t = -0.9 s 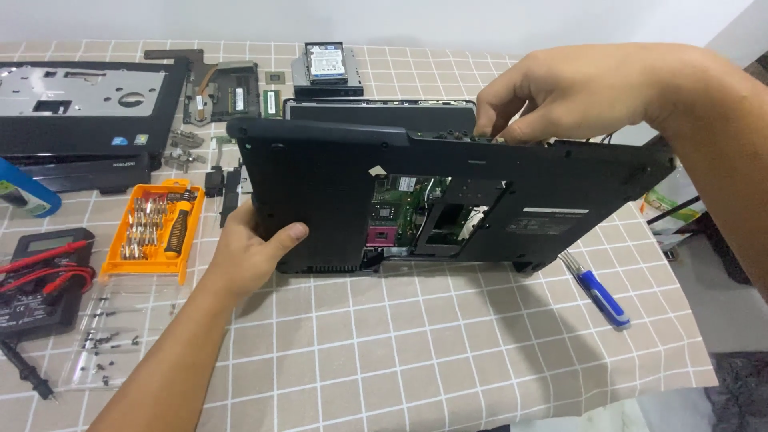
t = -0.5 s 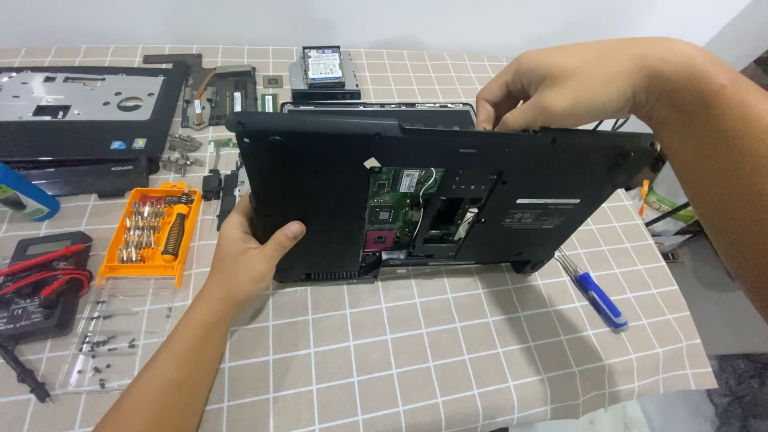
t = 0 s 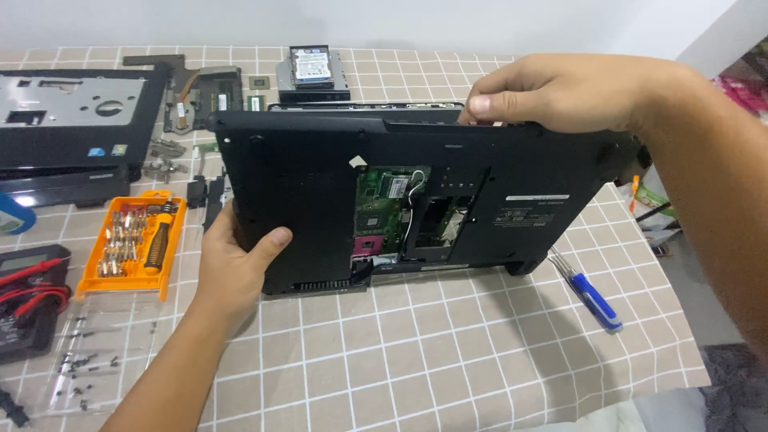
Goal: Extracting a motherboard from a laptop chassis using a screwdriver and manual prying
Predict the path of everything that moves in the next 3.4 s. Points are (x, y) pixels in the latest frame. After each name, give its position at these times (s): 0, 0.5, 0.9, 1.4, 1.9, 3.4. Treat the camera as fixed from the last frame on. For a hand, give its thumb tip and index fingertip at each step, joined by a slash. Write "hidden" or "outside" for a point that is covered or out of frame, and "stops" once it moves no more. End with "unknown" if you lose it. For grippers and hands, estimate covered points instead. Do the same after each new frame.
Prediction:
black laptop chassis with motherboard: (414, 202) (412, 205) (407, 207) (409, 239) (400, 238) (394, 247)
blue-handled screwdriver: (587, 294) (587, 294) (587, 294) (587, 294) (587, 294) (577, 276)
left hand: (288, 222)/(261, 195) (287, 228)/(265, 196) (286, 232)/(267, 205) (286, 251)/(275, 229) (301, 233)/(296, 225) (290, 255)/(264, 224)
right hand: (475, 110)/(473, 133) (628, 171)/(632, 158) (518, 225)/(538, 202) (537, 253)/(546, 240) (509, 236)/(518, 228) (573, 298)/(605, 285)

